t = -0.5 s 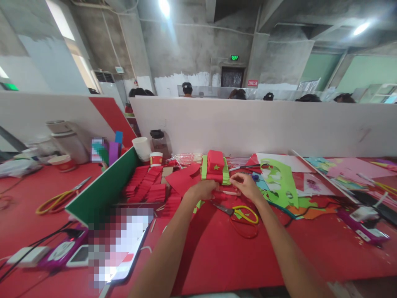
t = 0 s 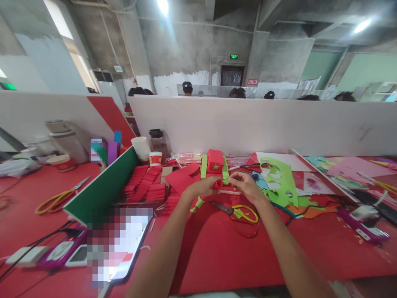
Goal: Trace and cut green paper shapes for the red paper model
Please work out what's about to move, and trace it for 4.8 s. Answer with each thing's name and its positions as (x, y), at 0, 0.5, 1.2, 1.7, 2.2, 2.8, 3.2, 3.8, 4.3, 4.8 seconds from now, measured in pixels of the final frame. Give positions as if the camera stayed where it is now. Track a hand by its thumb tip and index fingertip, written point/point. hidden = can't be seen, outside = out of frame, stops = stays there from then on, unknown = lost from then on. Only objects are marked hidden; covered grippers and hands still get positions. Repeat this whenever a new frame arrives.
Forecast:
small green paper circle: (228, 180) (221, 184) (223, 183) (222, 184) (221, 182) stops
right hand: (228, 181)/(231, 181) (222, 184)/(225, 185) (224, 182)/(229, 186) (223, 182)/(227, 185) (222, 181)/(224, 180) (223, 181)/(223, 182) (224, 180)/(224, 181) (225, 180)/(222, 180) stops

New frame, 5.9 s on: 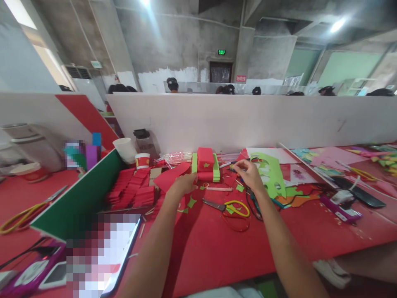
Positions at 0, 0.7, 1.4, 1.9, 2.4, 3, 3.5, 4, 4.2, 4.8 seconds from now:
green paper sheet with round holes: (270, 173) (270, 173) (269, 173) (269, 174) (243, 186) (215, 230) (208, 230) (217, 228) stops
small green paper circle: (233, 166) (215, 179) (209, 182) (208, 180) hidden hidden hidden hidden hidden hidden
yellow-handled scissors: (228, 208) (228, 208) (228, 208) (228, 208) (228, 208) (215, 205) (206, 203) (233, 199) (244, 198) (277, 194)
left hand: (195, 187)/(196, 183) (215, 181)/(214, 182) (211, 181)/(208, 184) (210, 179)/(207, 181) (194, 159)/(192, 162) (189, 213)/(192, 215) (191, 215)/(195, 216) (193, 214)/(194, 215) (193, 214)/(195, 215) (190, 212)/(191, 212)
right hand: (233, 167)/(235, 168) (216, 180)/(216, 181) (275, 166)/(278, 163) (272, 165)/(273, 161) (237, 172)/(230, 167) (211, 211)/(199, 207) (208, 203)/(208, 202) (225, 168)/(222, 165) (246, 169)/(245, 168) (238, 174)/(241, 169)

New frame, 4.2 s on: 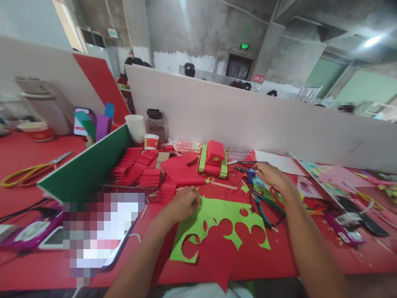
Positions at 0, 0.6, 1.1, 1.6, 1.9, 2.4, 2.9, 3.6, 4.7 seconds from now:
green paper sheet with round holes: (220, 224) (220, 224) (220, 224) (220, 224) (220, 224) (221, 224) (235, 222) (242, 225) (237, 229)
yellow-handled scissors: (252, 200) (283, 202) stops
blue hot glue gun: (249, 174) (245, 171) (247, 165) (248, 166) (247, 166) (278, 144) (275, 137) (267, 138) (235, 178)
left hand: (197, 205)/(198, 207) (193, 203)/(194, 203) (194, 203)/(194, 203) (192, 203)/(193, 203) (189, 201)/(192, 202) (190, 200)/(193, 202) (214, 191)/(210, 190) (216, 190)/(215, 191) (212, 216)/(213, 209)
right hand: (256, 172)/(254, 171) (245, 175)/(248, 171) (247, 171)/(250, 166) (250, 172)/(252, 169) (248, 171)/(252, 170) (274, 154)/(275, 155) (269, 150)/(268, 146) (257, 146)/(255, 145) (230, 180)/(229, 192)

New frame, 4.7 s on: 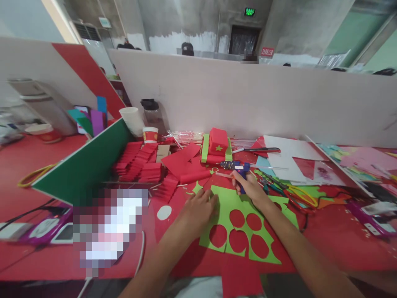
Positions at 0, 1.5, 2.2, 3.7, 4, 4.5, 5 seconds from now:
blue hot glue gun: (239, 169) (263, 165) stops
pink pen: (223, 175) (223, 175) (224, 171) (231, 173) (233, 171) (230, 167) (229, 177)
left hand: (215, 210)/(217, 202) (221, 212)/(219, 197) (220, 212)/(218, 197) (220, 207)/(219, 196) (218, 199)/(218, 196) (216, 197)/(219, 194) (220, 204)/(219, 196)
right hand: (234, 172)/(233, 184) (241, 174)/(240, 171) (226, 176)/(223, 176) (229, 180)/(225, 171) (229, 174)/(230, 174) (222, 175)/(217, 179) (221, 186)/(221, 189)

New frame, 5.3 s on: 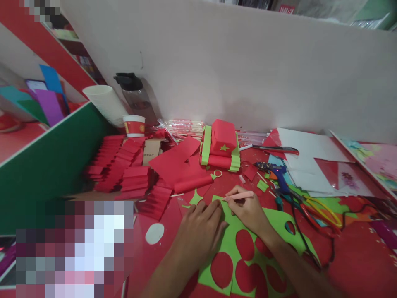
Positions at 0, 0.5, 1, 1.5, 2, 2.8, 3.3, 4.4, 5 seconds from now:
left hand: (224, 223)/(223, 209) (224, 222)/(223, 210) (223, 222)/(222, 211) (220, 218)/(222, 213) (209, 216)/(217, 209) (205, 214)/(214, 210) stops

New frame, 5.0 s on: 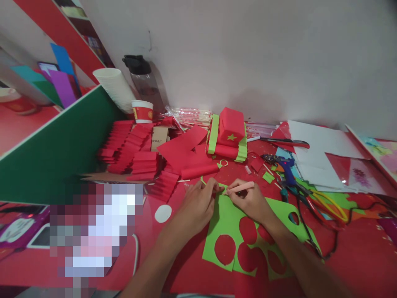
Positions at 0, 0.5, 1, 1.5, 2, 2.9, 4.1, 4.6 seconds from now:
pink pen: (241, 187) (241, 187) (238, 189) (239, 190) (250, 192) (239, 189) (239, 187) (245, 187)
left hand: (209, 198)/(218, 196) (210, 197)/(218, 195) (209, 197)/(218, 195) (210, 196)/(218, 193) (211, 197)/(218, 193) (224, 216)/(227, 197) (209, 198)/(220, 193) (209, 195)/(220, 192)
right hand: (228, 192)/(226, 196) (228, 192)/(226, 196) (227, 192)/(224, 195) (226, 192)/(223, 196) (236, 190)/(230, 189) (232, 188)/(230, 194) (231, 186)/(227, 187) (231, 189)/(231, 194)

